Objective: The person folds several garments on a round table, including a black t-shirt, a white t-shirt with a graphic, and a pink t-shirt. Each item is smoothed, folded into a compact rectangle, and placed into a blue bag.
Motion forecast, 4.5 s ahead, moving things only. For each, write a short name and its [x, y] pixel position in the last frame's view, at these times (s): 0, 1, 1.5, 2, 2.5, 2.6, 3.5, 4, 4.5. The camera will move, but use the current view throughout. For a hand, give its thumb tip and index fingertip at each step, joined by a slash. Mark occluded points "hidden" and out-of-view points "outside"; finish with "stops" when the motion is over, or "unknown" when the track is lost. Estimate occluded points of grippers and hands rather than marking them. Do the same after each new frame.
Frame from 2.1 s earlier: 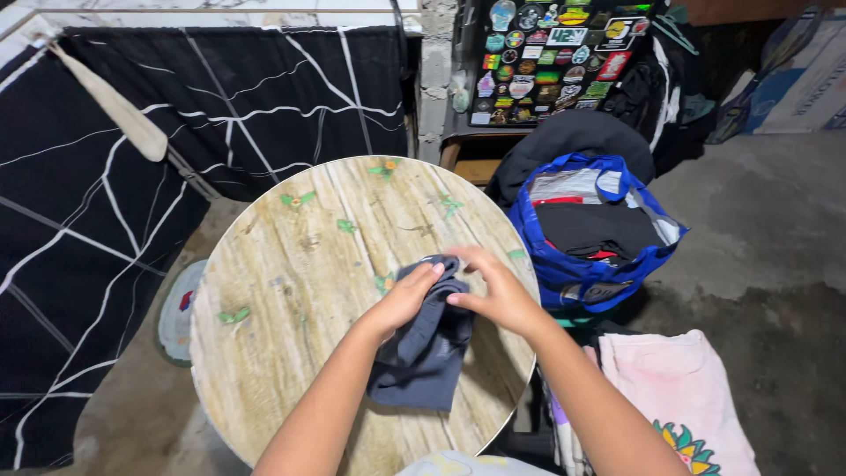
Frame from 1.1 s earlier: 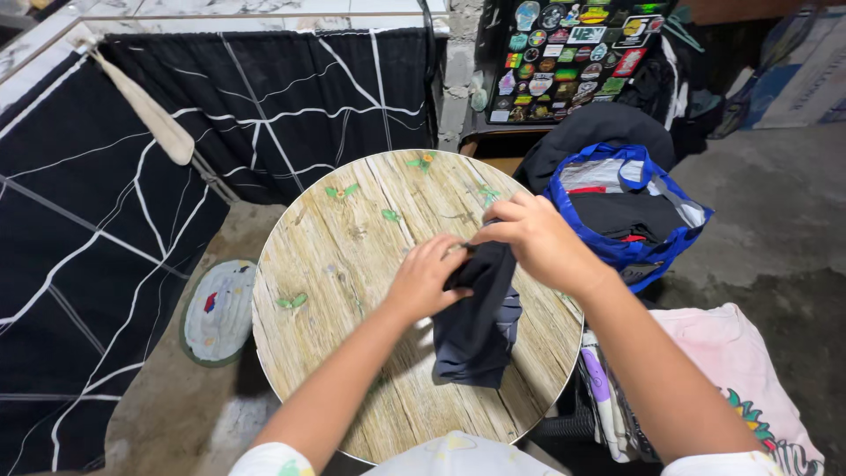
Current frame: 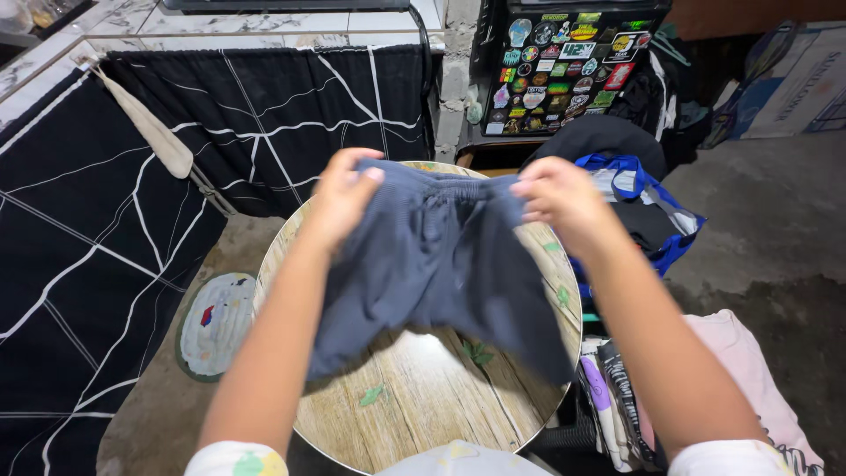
navy blue shorts with white logo: [443, 262] [449, 283] [446, 237] [445, 276] [443, 277] [441, 279] [436, 184] stops
left hand: [388, 176]/[387, 154] [400, 184]/[405, 161] [389, 276]/[400, 270] [402, 279]/[407, 263] [418, 294]/[392, 275] [421, 297]/[406, 285] [427, 239]/[416, 207] [515, 232]/[509, 207] [554, 249]/[556, 222]
right hand: [522, 187]/[525, 182] [491, 195]/[475, 172] [513, 288]/[503, 276] [501, 290]/[497, 277] [477, 290]/[498, 276] [475, 293]/[487, 281] [540, 229]/[545, 210] [619, 260]/[613, 257] [614, 232]/[610, 232]

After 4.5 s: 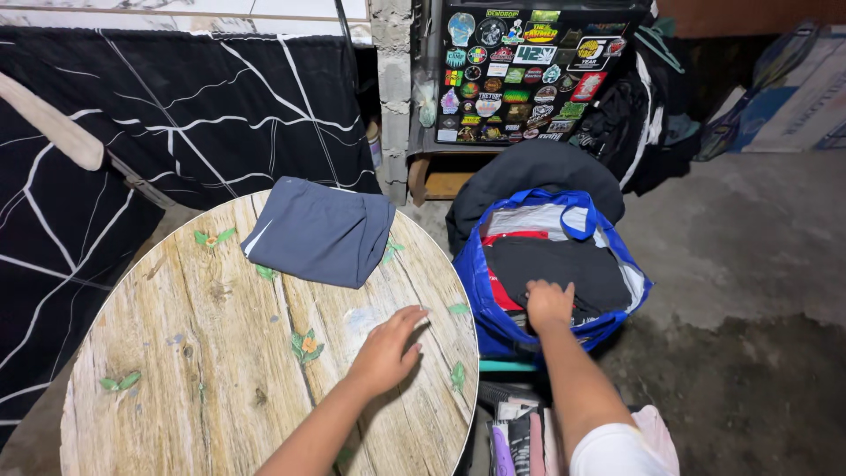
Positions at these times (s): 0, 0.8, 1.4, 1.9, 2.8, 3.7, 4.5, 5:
dark gray pants: [558, 272] [431, 270] [154, 336] [83, 427] [225, 404] [225, 423] [289, 424] [301, 384]
left hand: [417, 347]/[425, 311] [442, 307]/[436, 284] outside [10, 366]/[36, 349] [138, 358]/[149, 354] [183, 453]/[212, 398] outside/[224, 411] [260, 406]/[263, 346]
right hand: [533, 294]/[531, 291] [491, 265]/[469, 248] [337, 357]/[362, 299] [241, 396]/[249, 383] [306, 374]/[307, 369] [282, 352]/[278, 333] [266, 348]/[282, 327] [285, 365]/[293, 326]

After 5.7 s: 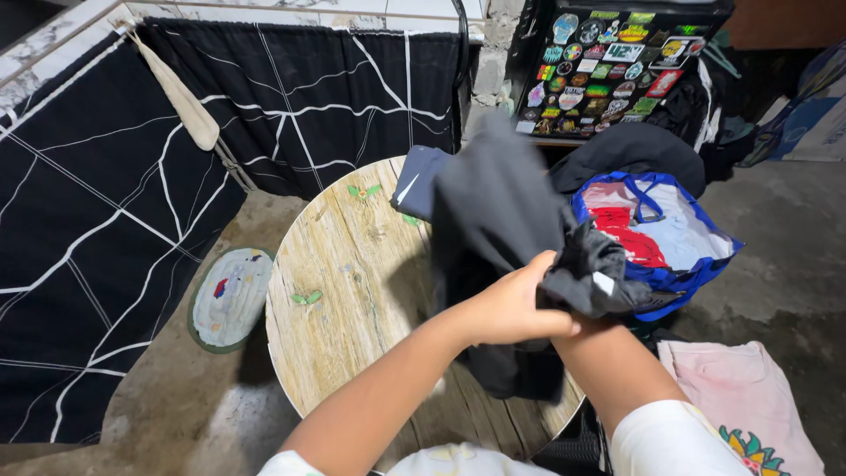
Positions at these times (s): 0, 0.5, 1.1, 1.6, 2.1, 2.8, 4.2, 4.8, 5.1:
dark gray pants: [509, 258] [521, 266] [539, 265] [506, 293] [497, 284] [429, 286] [419, 251] [386, 234] [414, 240]
left hand: [570, 324]/[567, 271] [618, 343]/[620, 287] [595, 354]/[601, 285] [521, 256]/[506, 249] [585, 379]/[570, 343] [336, 209]/[332, 205] [344, 259]/[374, 269] [268, 162]/[282, 156] [410, 210]/[423, 184]
right hand: [460, 206]/[460, 181] [469, 223]/[469, 202] [486, 225]/[489, 206] [447, 236]/[446, 220] [444, 238]/[444, 225] [446, 301]/[443, 295] [692, 149]/[716, 129] [604, 230]/[621, 207] [438, 231]/[443, 183]

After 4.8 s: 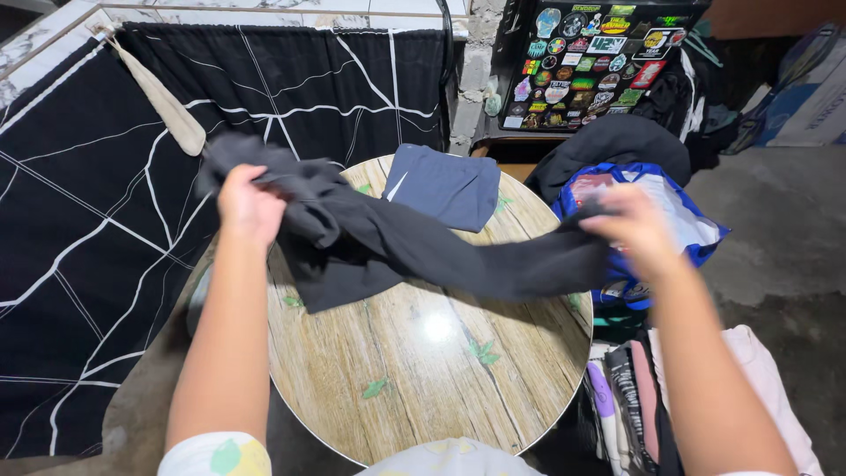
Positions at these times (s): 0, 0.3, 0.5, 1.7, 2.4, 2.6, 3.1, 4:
dark gray pants: [377, 238] [404, 243] [402, 243] [458, 253] [453, 252] [470, 267] [465, 261] [444, 281]
left hand: [257, 169]/[271, 162] [397, 214]/[410, 188] [350, 217]/[358, 190] [423, 215]/[424, 194] [477, 263]/[464, 264] [529, 325]/[522, 309] [449, 234]/[428, 214] [407, 205]/[400, 202]
right hand: [592, 230]/[608, 207] [428, 234]/[431, 187] [452, 208]/[441, 196] unknown

